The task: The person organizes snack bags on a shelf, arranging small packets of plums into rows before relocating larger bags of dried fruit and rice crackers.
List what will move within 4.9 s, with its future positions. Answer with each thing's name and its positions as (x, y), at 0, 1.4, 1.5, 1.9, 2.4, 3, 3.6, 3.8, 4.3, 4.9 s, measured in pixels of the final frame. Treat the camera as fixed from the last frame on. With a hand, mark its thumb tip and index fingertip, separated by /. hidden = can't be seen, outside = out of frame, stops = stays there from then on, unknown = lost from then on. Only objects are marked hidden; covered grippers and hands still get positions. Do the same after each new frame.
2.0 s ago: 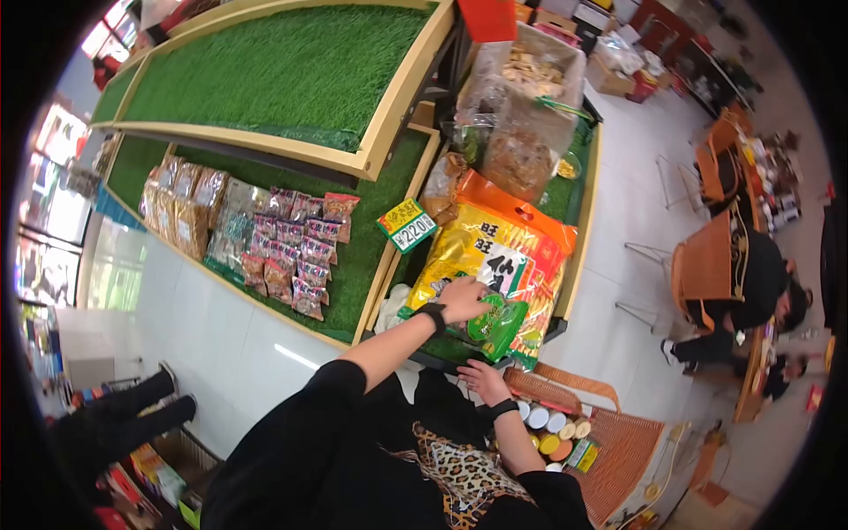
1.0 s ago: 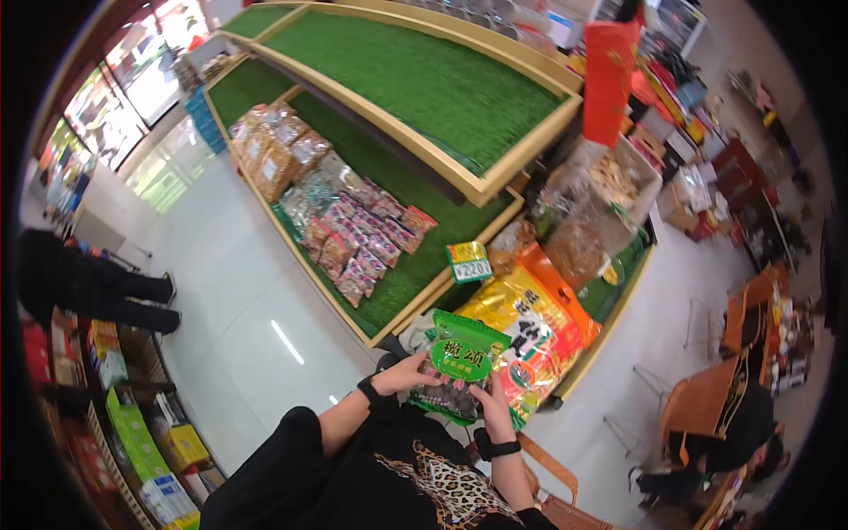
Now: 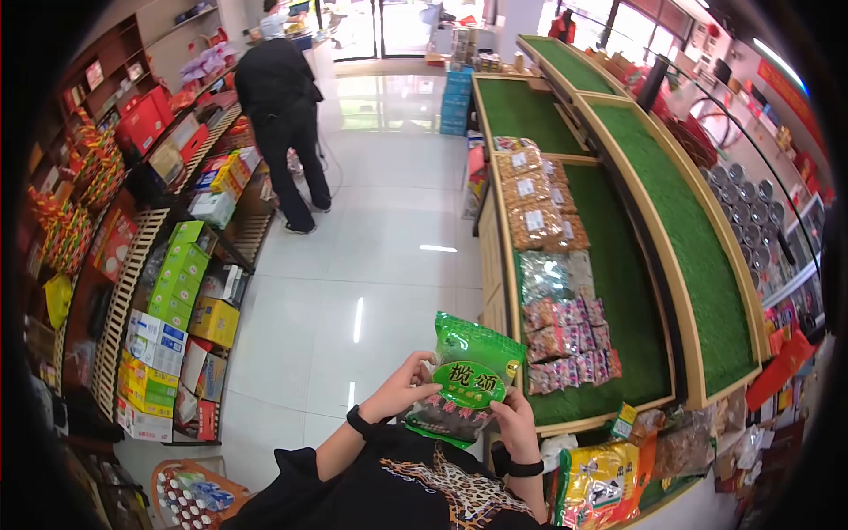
green bag of dried olives: (464, 380) (471, 230) (470, 222) (455, 163) (430, 145) (456, 100) (488, 101) (497, 95) (501, 108) (513, 128)
left hand: (438, 388)/(435, 361) (454, 226)/(448, 213) (452, 218)/(447, 206) (432, 156)/(434, 150) (409, 143)/(412, 139) (442, 99)/(441, 98) (476, 95)/(478, 97) (488, 87)/(493, 91) (499, 101)/(504, 108) (490, 127)/(500, 130)
right hand: (494, 403)/(496, 392) (510, 235)/(500, 231) (509, 226)/(500, 223) (485, 168)/(481, 163) (451, 142)/(450, 141) (475, 98)/(472, 99) (500, 101)/(501, 103) (504, 96)/(507, 99) (504, 112)/(508, 116) (500, 123)/(500, 128)

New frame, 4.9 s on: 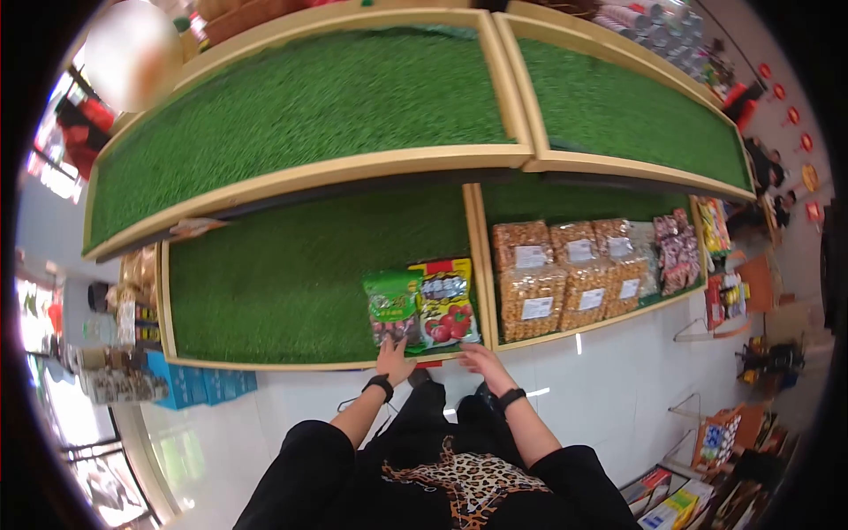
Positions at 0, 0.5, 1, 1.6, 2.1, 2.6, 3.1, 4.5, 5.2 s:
left hand: (415, 361)/(405, 336) (466, 369)/(465, 352) (616, 422)/(624, 407) (683, 428)/(693, 418) (730, 366)/(731, 360) (736, 338)/(731, 336) (760, 327)/(755, 321) (765, 274)/(759, 270) (764, 273)/(760, 264)
right hand: (468, 353)/(462, 348) (600, 428)/(597, 418) (641, 470)/(645, 464) (663, 483)/(665, 479) (700, 454)/(701, 449) (713, 421)/(714, 417) (742, 406)/(743, 403) (762, 333)/(761, 331) (768, 296)/(766, 293)

